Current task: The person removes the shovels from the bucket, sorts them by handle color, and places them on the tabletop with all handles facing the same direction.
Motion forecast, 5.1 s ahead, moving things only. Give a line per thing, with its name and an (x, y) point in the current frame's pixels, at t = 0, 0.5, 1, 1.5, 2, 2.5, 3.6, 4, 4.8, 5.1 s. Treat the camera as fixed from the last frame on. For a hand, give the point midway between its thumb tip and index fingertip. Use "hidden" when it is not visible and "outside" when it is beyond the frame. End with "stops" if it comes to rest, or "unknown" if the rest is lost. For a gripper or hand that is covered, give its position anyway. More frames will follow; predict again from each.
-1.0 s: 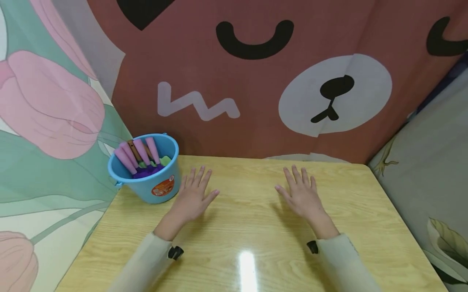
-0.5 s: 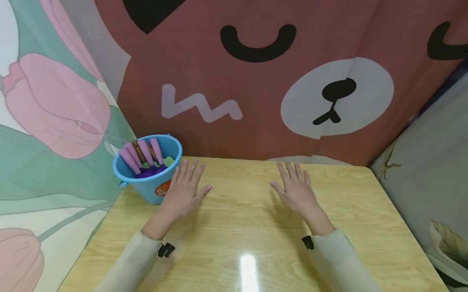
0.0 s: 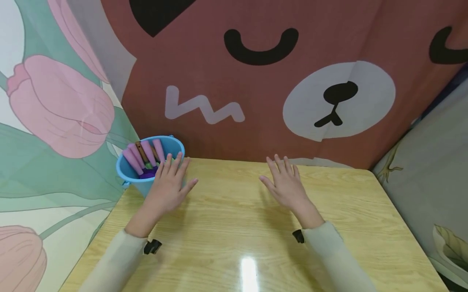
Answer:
blue plastic bucket: (148, 167) (148, 167) (148, 167) (148, 167) (148, 167) (148, 167) (154, 169) (153, 169) (157, 168) (162, 169)
right hand: (266, 168) (255, 161) unknown

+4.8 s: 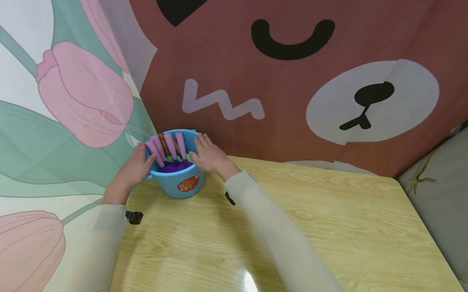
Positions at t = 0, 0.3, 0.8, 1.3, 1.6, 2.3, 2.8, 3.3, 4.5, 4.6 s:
blue plastic bucket: (175, 164) (180, 165) (188, 168) (195, 170) (197, 171) (203, 173) (208, 175) (214, 177) (232, 182) (233, 183)
purple shovel with pink handle: (162, 165) (166, 167) (173, 170) (180, 171) (182, 173) (187, 174) (192, 176) (198, 178) (215, 182) (217, 182)
right hand: (194, 144) (199, 146) (207, 149) (215, 151) (218, 152) (223, 155) (229, 157) (236, 160) (256, 167) (259, 167)

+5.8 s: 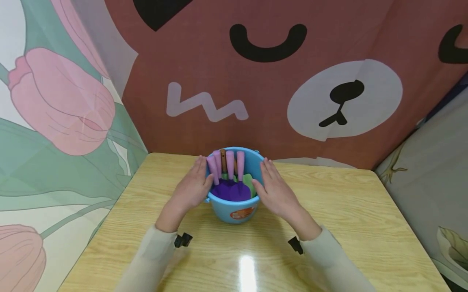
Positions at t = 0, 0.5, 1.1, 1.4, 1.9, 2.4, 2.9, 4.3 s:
blue plastic bucket: (234, 186) (242, 187) (246, 187) (248, 188) (253, 189) (257, 191) (260, 192) (262, 192)
purple shovel with pink handle: (216, 184) (223, 185) (228, 186) (230, 187) (235, 187) (238, 188) stops
right hand: (259, 171) (267, 174) (274, 175) unknown

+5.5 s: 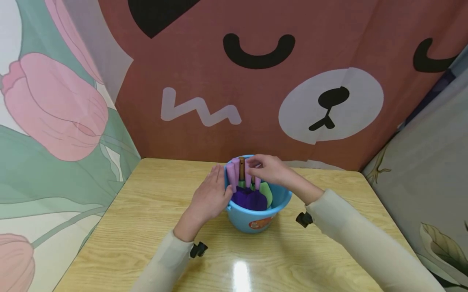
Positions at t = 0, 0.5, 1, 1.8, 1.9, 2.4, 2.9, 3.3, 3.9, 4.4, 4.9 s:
right hand: (248, 166) (241, 167) (236, 167) (232, 167) (231, 167) (229, 170) (228, 170) (229, 171) (231, 174) (232, 176) (238, 165)

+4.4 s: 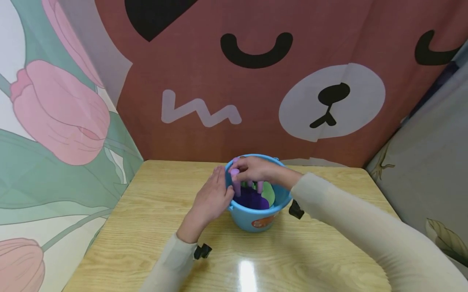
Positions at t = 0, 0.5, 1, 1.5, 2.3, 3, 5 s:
purple shovel with pink handle: (238, 194) (241, 188) (245, 177) (251, 169) (261, 158) (273, 154) (314, 154)
right hand: (232, 176) (238, 165) (245, 153) (254, 145) (271, 129) (293, 122) (350, 132)

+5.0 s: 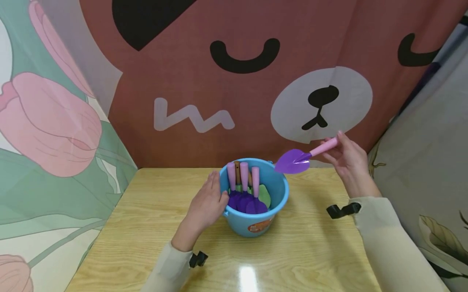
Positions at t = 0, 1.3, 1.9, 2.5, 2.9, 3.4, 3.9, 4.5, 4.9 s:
purple shovel with pink handle: (306, 156) (319, 168) (317, 172) (317, 176) (315, 178) stops
right hand: (340, 132) (352, 155) (348, 161) (345, 164) (343, 167) stops

